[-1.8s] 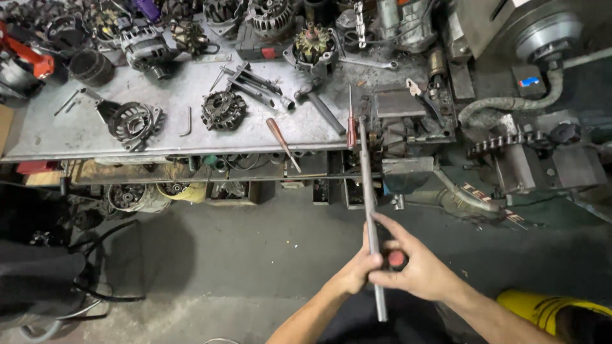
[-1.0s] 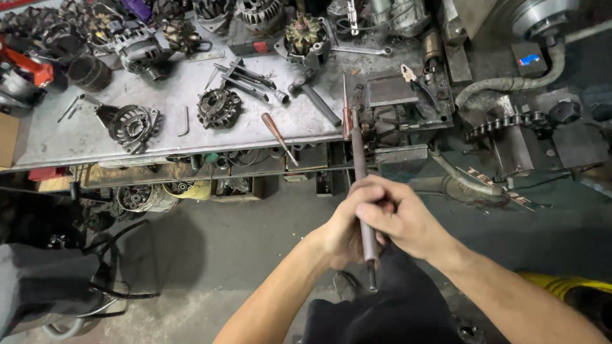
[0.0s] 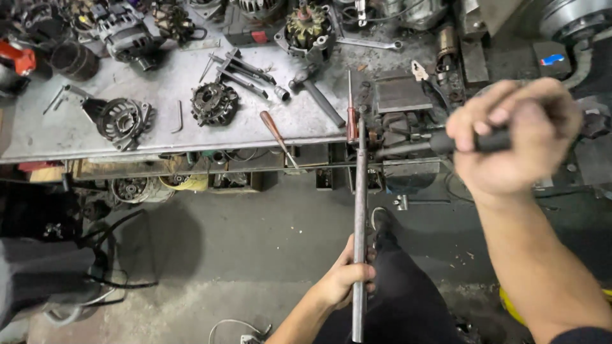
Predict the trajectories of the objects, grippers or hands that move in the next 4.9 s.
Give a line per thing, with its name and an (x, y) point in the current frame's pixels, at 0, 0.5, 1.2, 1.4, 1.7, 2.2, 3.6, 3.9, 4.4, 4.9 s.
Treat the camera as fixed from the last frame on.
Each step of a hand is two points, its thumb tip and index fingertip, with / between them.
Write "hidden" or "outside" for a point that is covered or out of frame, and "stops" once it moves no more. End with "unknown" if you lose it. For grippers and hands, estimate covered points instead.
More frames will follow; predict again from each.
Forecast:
pliers with long steel pipe extension: (361, 225) (371, 222) (361, 223) (352, 219) (350, 206) (350, 188) (359, 197) (362, 203) (357, 209) (354, 212)
black-handled screwdriver with red cap: (449, 142) (410, 135) (398, 118) (390, 116) (380, 103) (373, 99) (396, 122) (394, 120) (387, 131) (383, 118)
left hand: (374, 265)/(384, 246) (387, 262)/(383, 242) (370, 271)/(368, 228) (359, 269)/(361, 238) (356, 258)/(357, 222) (354, 234)/(350, 190) (376, 192)/(379, 247) (384, 229)/(375, 237) (374, 248)/(365, 238) (369, 259)/(358, 241)
right hand: (455, 135)/(452, 138) (399, 124)/(400, 130) (421, 85)/(417, 93) (413, 88)/(409, 95) (404, 86)/(399, 85) (396, 107)/(395, 106) (385, 119)/(385, 117) (385, 115)/(387, 112) (394, 127)/(397, 127) (397, 104)/(396, 101)

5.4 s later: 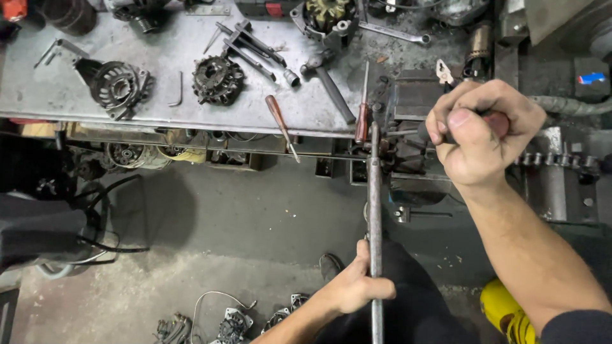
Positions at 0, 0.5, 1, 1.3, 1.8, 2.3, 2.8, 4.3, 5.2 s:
pliers with long steel pipe extension: (376, 227) (379, 227) (381, 231) (376, 228) (376, 225) (387, 236) (367, 226) (361, 228) (388, 221)
black-handled screwdriver with red cap: (442, 129) (433, 137) (444, 130) (440, 140) (444, 161) (446, 170) (461, 170) (453, 158) (451, 163)
left hand: (387, 291)/(379, 266) (395, 286)/(380, 266) (388, 289)/(383, 261) (384, 284)/(380, 250) (385, 280)/(377, 231) (417, 279)/(387, 271) (375, 268)/(377, 266) (360, 290)/(372, 254) (417, 244)/(399, 276)
right hand: (462, 118)/(459, 122) (426, 123)/(430, 126) (455, 105)/(455, 106) (469, 111)/(478, 110) (458, 156)/(464, 160) (440, 151)/(445, 161) (468, 162)/(465, 168) (478, 164)/(480, 158) (455, 160)/(462, 156)

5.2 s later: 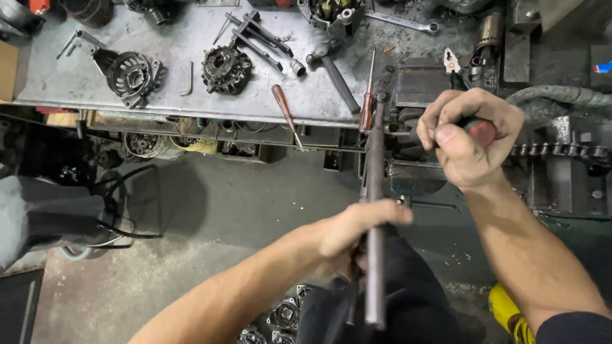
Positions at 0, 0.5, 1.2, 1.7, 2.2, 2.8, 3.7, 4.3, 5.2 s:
pliers with long steel pipe extension: (375, 191) (374, 217) (362, 203) (365, 223) (377, 215) (367, 213) (346, 213) (369, 217) (382, 239)
black-handled screwdriver with red cap: (435, 134) (437, 150) (473, 124) (435, 131) (421, 125) (408, 127) (418, 98) (469, 254) (448, 299)
left hand: (400, 211)/(386, 245) (390, 251)/(375, 251) (368, 270)/(371, 222) (373, 274)/(361, 254) (395, 255)/(378, 270) (377, 252)/(369, 245) (337, 273)/(353, 244) (384, 262)/(371, 248) (371, 253)/(397, 244)
right hand: (440, 131)/(445, 126) (444, 151)/(447, 149) (585, 144)/(572, 143) (455, 118)/(456, 121) (412, 103)/(410, 103) (400, 108)/(403, 114) (444, 63)/(452, 56) (395, 308)/(381, 273) (365, 321)/(368, 312)

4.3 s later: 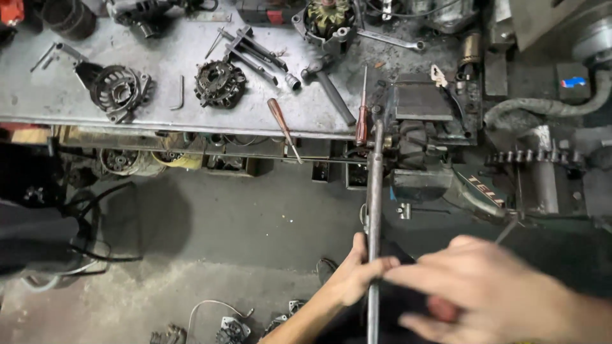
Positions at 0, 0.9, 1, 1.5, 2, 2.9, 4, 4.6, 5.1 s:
pliers with long steel pipe extension: (375, 225) (394, 246) (391, 246) (368, 237) (374, 244) (372, 243) (368, 240) (370, 242) (374, 226)
black-handled screwdriver with red cap: (486, 256) (465, 301) (453, 303) (449, 311) (445, 319) hidden (470, 169) (413, 214) (429, 165)
left hand: (394, 269)/(378, 255) (387, 261)/(403, 251) (411, 281)/(389, 272) (372, 281)/(373, 256) (360, 254)/(379, 254) (381, 279)/(377, 260) (378, 288)/(373, 260) (385, 281)/(377, 251) (382, 271)/(374, 248)
right hand: (416, 313)/(402, 279) (385, 329)/(387, 320) (383, 328)/(386, 324) (352, 323)/(349, 314) (358, 333)/(362, 320) (356, 327)/(359, 318) (523, 155)/(522, 158) (393, 268)/(401, 266) (437, 186)/(438, 192)

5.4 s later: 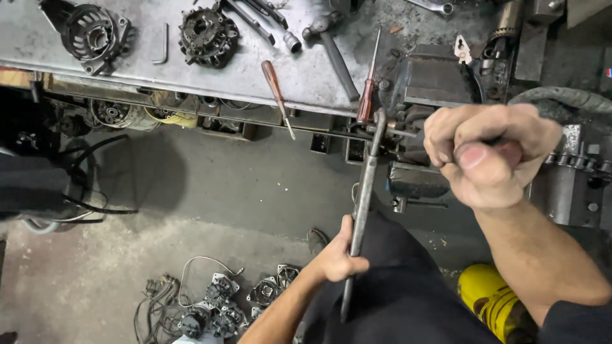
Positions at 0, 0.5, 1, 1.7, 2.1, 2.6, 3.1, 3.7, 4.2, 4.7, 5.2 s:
pliers with long steel pipe extension: (362, 208) (360, 203) (357, 208) (357, 198) (363, 185) (343, 188) (352, 236) (365, 285) (375, 292) (369, 263) (368, 254)
black-handled screwdriver with red cap: (445, 140) (452, 119) (392, 239) (409, 231) (414, 222) (531, 191) (496, 235) outside outside (551, 211) (469, 168)
left hand: (363, 261)/(361, 228) (359, 259)/(361, 225) (356, 262)/(356, 223) (351, 255)/(353, 216) (353, 226)/(358, 193) (340, 235)/(344, 201) (351, 290)/(351, 258) (341, 256)/(368, 295) (387, 311)/(380, 330) (379, 311)/(374, 292) (376, 314)/(378, 281)
right hand: (459, 147)/(457, 150) (498, 89)/(525, 78) (381, 306)/(391, 305) (402, 295)/(415, 296) (406, 289)/(423, 286) outside outside outside outside outside (524, 106)/(511, 118)

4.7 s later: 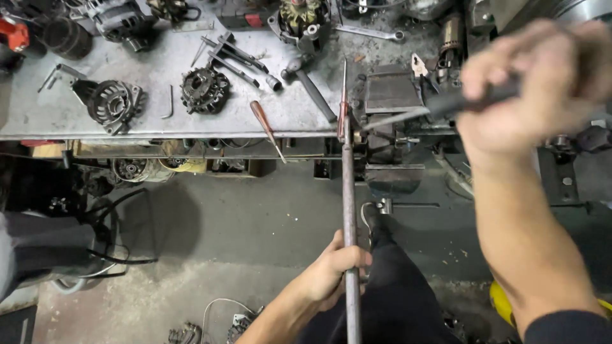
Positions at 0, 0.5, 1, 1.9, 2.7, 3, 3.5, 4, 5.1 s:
pliers with long steel pipe extension: (350, 220) (350, 218) (350, 219) (345, 221) (342, 214) (340, 222) (340, 213) (342, 194) (345, 213)
black-handled screwdriver with red cap: (442, 106) (383, 93) (373, 111) (396, 122) (384, 121) (384, 96) (380, 111) (422, 131) (349, 119)
left hand: (363, 258)/(360, 248) (364, 266)/(365, 244) (363, 264)/(361, 244) (354, 279)/(362, 244) (350, 274)/(355, 237) (348, 281)/(352, 245) (344, 270)/(353, 232) (343, 268)/(353, 226) (351, 260)/(351, 230)
right hand: (551, 41)/(560, 49) (396, 36)/(399, 51) (368, 103)/(368, 115) (400, 118)/(399, 133) (388, 132)/(396, 136) (429, 55)/(431, 69) (399, 99)/(394, 104) (491, 134)/(487, 136) (333, 113)/(341, 127)

